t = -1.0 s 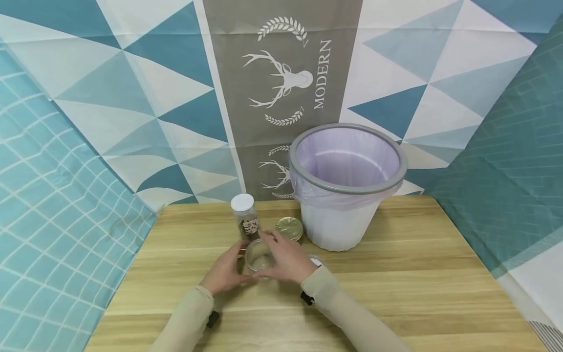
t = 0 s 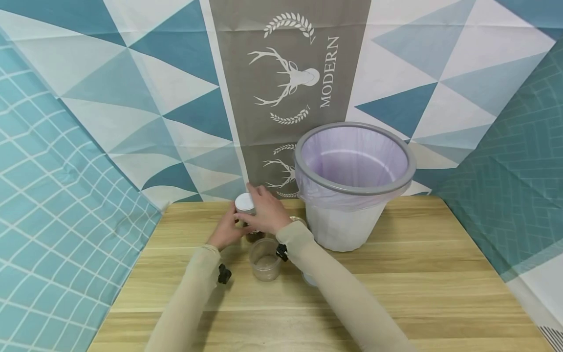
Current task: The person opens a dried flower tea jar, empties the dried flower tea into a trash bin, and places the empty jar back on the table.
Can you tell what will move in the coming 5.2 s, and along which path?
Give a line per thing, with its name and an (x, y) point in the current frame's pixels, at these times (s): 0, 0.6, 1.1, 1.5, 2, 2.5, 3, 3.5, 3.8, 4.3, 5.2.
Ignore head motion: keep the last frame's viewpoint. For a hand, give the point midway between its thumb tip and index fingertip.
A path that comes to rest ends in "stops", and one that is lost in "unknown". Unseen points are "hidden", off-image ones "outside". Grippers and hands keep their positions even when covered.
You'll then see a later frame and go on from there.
tall clear labeled flower tea jar: (250, 220) (249, 218) (247, 209) (256, 206) (276, 208) (283, 212) (281, 214) (282, 215) (282, 215) (282, 217) (285, 219)
small white jar lid: (245, 201) (246, 200) (251, 194) (270, 194) (294, 195) (304, 200) (304, 204) (307, 202) (308, 201) (308, 205) (313, 209)
left hand: (244, 213) (245, 213) (247, 208) (257, 204) (274, 205) (283, 212) (282, 216) (282, 214) (283, 214) (282, 217) (284, 219)
right hand: (235, 198) (238, 197) (244, 192) (251, 191) (275, 187) (287, 189) (281, 197) (290, 201) (294, 194) (294, 204) (297, 218)

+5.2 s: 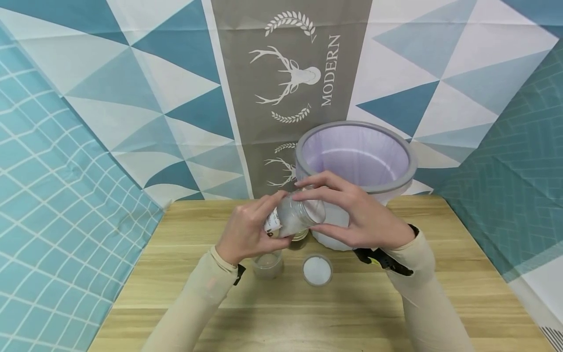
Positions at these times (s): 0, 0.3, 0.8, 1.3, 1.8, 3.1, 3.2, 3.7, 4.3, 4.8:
small white jar lid: (313, 207) (313, 206) (317, 208) (322, 210) (347, 206) (354, 243) (353, 246) (351, 259) (348, 266) (347, 269)
right hand: (297, 216) (292, 208) (299, 216) (307, 213) (333, 211) (339, 245) (338, 249) (337, 263) (336, 270) (336, 274)

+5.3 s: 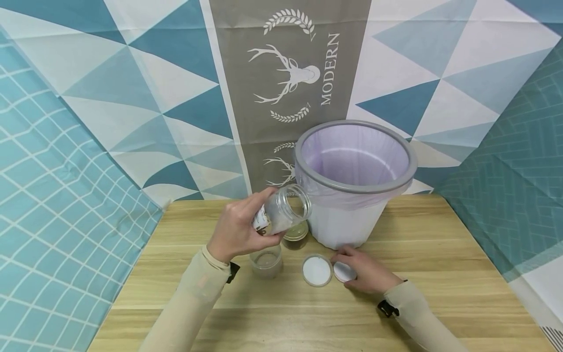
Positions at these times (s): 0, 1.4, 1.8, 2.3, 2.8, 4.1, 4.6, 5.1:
tall clear labeled flower tea jar: (277, 211) (271, 115) (275, 99) (288, 108) (293, 110) (296, 100) (299, 97) (301, 96)
left hand: (275, 213) (269, 118) (274, 99) (295, 108) (300, 113) (307, 88) (310, 87) (315, 86)
right hand: (334, 276) (351, 191) (351, 195) stops

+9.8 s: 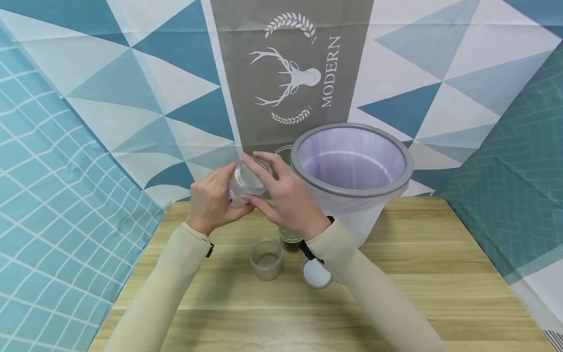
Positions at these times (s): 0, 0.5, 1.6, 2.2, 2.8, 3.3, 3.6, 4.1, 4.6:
tall clear labeled flower tea jar: (246, 183) (234, 189) (231, 211) stops
left hand: (241, 181) (234, 189) (232, 205) (232, 213) (229, 216) (217, 213) (248, 223) (270, 226) (273, 225)
right hand: (237, 177) (225, 180) (224, 197) (223, 204) (220, 206) (245, 203) (265, 212) (274, 233) (280, 233)

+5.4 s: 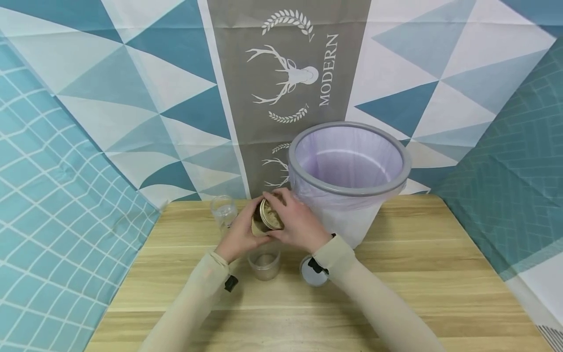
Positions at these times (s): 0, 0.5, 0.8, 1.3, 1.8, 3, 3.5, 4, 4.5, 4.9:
dark jar with gold lid: (267, 217) (269, 221) (273, 221) (275, 223) (273, 228) (277, 225) stops
left hand: (266, 217) (268, 220) (269, 220) (270, 223) stops
right hand: (261, 215) (255, 219) (260, 210) (262, 217) (257, 227) (267, 218) (269, 221) (269, 221) (268, 228) (266, 222)

